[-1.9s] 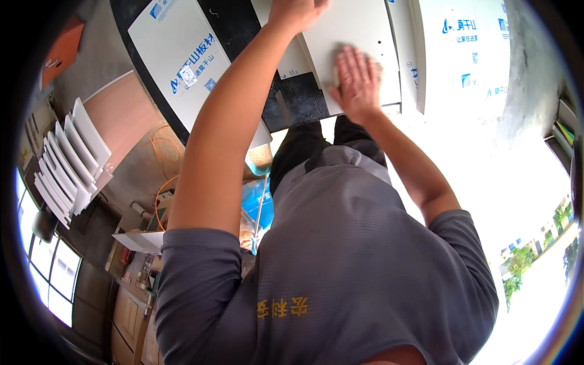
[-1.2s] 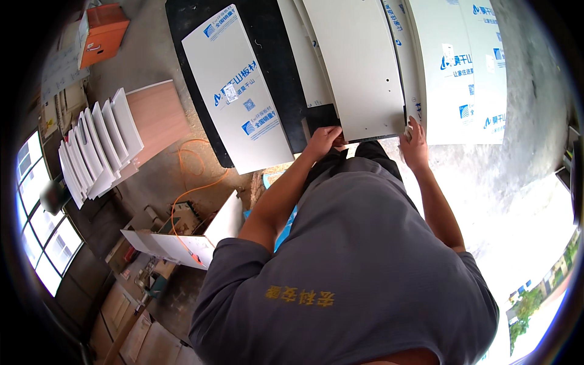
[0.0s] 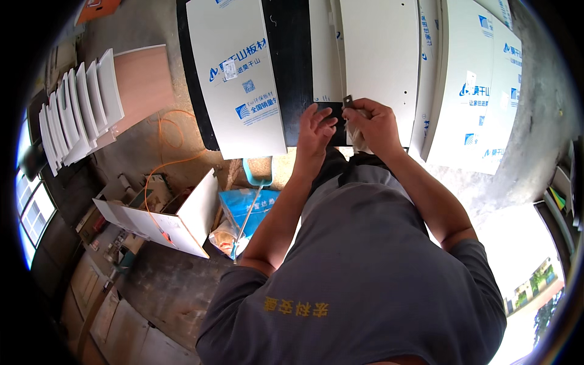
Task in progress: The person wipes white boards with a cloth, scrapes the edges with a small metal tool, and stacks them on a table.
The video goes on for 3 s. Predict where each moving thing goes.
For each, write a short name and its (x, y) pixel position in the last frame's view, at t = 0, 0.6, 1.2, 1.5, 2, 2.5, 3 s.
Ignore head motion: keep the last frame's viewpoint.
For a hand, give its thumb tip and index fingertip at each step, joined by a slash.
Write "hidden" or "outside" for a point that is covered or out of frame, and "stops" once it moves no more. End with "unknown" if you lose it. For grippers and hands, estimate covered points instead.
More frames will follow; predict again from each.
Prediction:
crumpled off-white cloth: (357, 130) (227, 53) (230, 57) (230, 58) (230, 57) (228, 54) (229, 49)
small flat metal scraper: (348, 102) outside outside outside outside hidden hidden
left hand: (334, 129)/(330, 113) (230, 65)/(221, 65) (234, 65)/(223, 64) (235, 65)/(223, 65) (236, 66)/(223, 65) (234, 61)/(222, 63) (235, 59)/(219, 61)
right hand: (346, 115)/(346, 113) outside outside outside (352, 2)/outside outside outside

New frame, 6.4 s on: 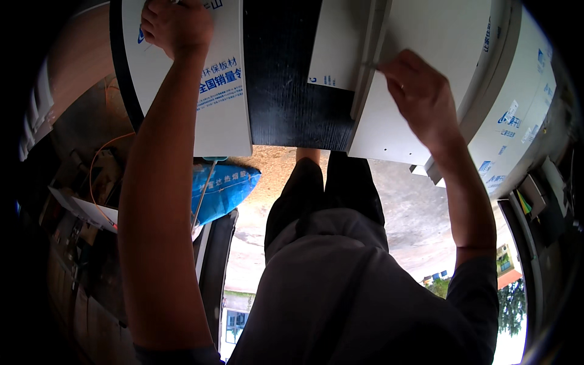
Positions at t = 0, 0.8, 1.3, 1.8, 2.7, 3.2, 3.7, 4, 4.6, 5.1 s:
crumpled off-white cloth: hidden outside outside outside (293, 151) (327, 145) (328, 135) (297, 165) (347, 187) (450, 193)
small flat metal scraper: (376, 67) outside hidden hidden (322, 162) (426, 142) (408, 169) (430, 184) (464, 183) (476, 181)
white drilled board with blue corner logos: (429, 41) (429, 41) (429, 41) (429, 41) (429, 41) (429, 41) (409, 10) (381, 40) (457, 81) (512, 136)
left hand: outside (192, 3)/outside (194, 4)/(168, 2) outside (275, 146)/(288, 140) (332, 115)/(331, 117) (342, 110)/(333, 105) (309, 147)/(301, 143) (369, 170)/(364, 147) (488, 187)/(485, 162)
right hand: (387, 79)/(386, 75) outside unknown

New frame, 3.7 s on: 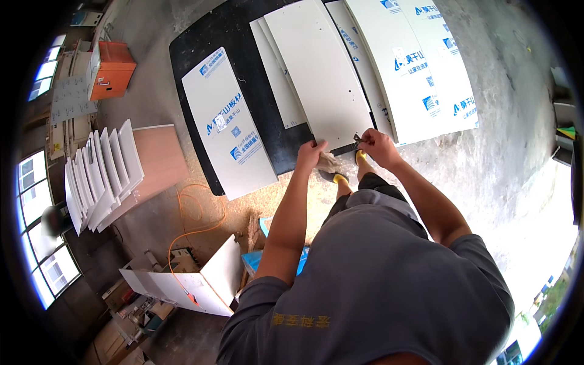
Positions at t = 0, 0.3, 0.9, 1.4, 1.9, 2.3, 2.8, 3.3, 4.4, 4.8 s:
crumpled off-white cloth: (328, 162) (319, 192) (345, 181) (383, 127) (433, 119) (366, 121) (317, 122) (289, 113) hidden hidden
small flat metal scraper: (358, 139) (376, 137) (375, 112) (406, 110) (431, 110) (447, 110) (357, 100) (261, 104) stops
white drilled board with blue corner logos: (319, 69) (316, 94) (347, 79) (415, 66) (454, 63) (415, 20) stops
left hand: (325, 142)/(322, 145) (319, 174)/(317, 178) (348, 161)/(341, 151) (399, 101)/(395, 95) (449, 103)/(442, 100) (364, 117)/(361, 113) (305, 113)/(307, 108) (283, 112)/(284, 108) (236, 95)/(220, 92) (236, 95)/(220, 92)
right hand: (361, 145)/(364, 141) (382, 137)/(377, 137) (363, 133)/(370, 121) (457, 95)/(441, 95) (493, 128)/(482, 127) (446, 118)/(443, 112) (306, 106)/(303, 119) (277, 95)/(273, 104) outside outside

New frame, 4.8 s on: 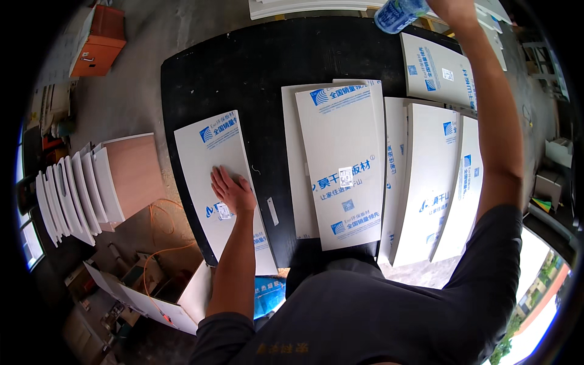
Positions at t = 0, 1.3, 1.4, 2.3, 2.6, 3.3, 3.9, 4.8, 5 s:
crumpled off-white cloth: hidden (369, 167) (374, 93) (308, 93) (368, 80) (286, 87) (318, 145) (356, 222) (385, 216)
left hand: (240, 176)/(220, 167) (238, 177)/(218, 168) (239, 174)/(219, 165) (240, 176)/(220, 167) (240, 176)/(221, 167) (241, 175)/(221, 166) (242, 173)/(221, 165) (235, 169)/(216, 159) (284, 212)/(272, 195)
right hand: outside (355, 183)/(369, 159) (350, 109)/(363, 85) (298, 102)/(312, 78) (343, 80)/(366, 64) (280, 116)/(284, 89) (278, 130)/(285, 101) (341, 235)/(358, 218) (371, 222)/(390, 210)

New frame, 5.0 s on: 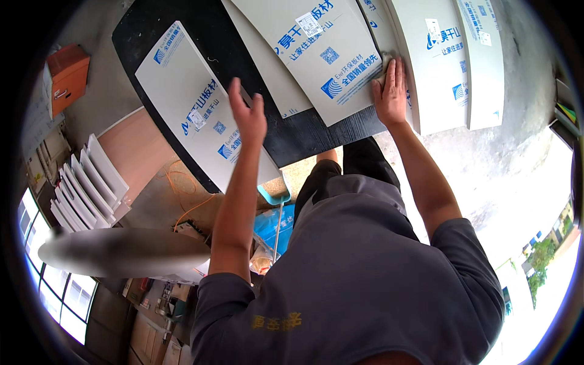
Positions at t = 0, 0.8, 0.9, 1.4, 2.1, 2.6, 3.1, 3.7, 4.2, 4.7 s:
crumpled off-white cloth: (387, 69) (391, 92) (402, 90) (414, 71) (333, 87) outside outside outside (273, 10) (269, 64)
white drilled board with large blue lettering: (315, 32) (279, 34) (284, 40) (320, 30) (317, 34) (312, 40) (309, 38) (313, 37) (314, 45) (308, 56)
left hand: (257, 96)/(236, 80) (285, 140)/(274, 133) (296, 148)/(279, 131) (333, 141)/(324, 94) (299, 106)/(273, 87) (284, 94)/(261, 76) (285, 97)/(260, 78) (285, 97)/(261, 79) (279, 97)/(253, 84) (256, 147)/(279, 127)
right hand: (372, 81)/(390, 59) (400, 89)/(392, 78) (413, 84)/(403, 74) (429, 72)/(423, 53) (326, 118)/(320, 86) outside outside outside outside (261, 99)/(252, 69)

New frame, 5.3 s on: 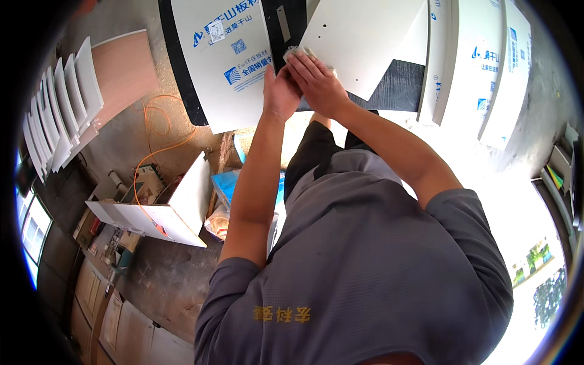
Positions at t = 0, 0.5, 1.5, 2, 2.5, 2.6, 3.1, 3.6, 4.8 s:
crumpled off-white cloth: (304, 60) (378, 110) (480, 99) (501, 99) (498, 80) (500, 83) (488, 112) (352, 54) hidden
white drilled board with blue corner logos: (514, 73) (514, 73) (514, 73) (498, 65) (494, 52) (494, 53) (517, 60) stops
white drilled board with large blue lettering: (363, 27) (405, 16) (515, 74) (487, 60) (485, 58) (486, 59) (480, 53) stops
left hand: (268, 66)/(298, 59) (320, 79)/(308, 77) (450, 67)/(437, 55) (426, 75)/(416, 62) (433, 69)/(421, 52) (436, 69)/(424, 52) (331, 35)/(307, 10) (325, 45)/(302, 24) (332, 43)/(308, 18)
right hand: (311, 88)/(299, 66) (387, 99)/(388, 76) (487, 102)/(479, 84) (506, 89)/(506, 87) (503, 77)/(503, 74) (505, 79)/(505, 76) (497, 110)/(490, 95) (333, 70)/(336, 41) outside

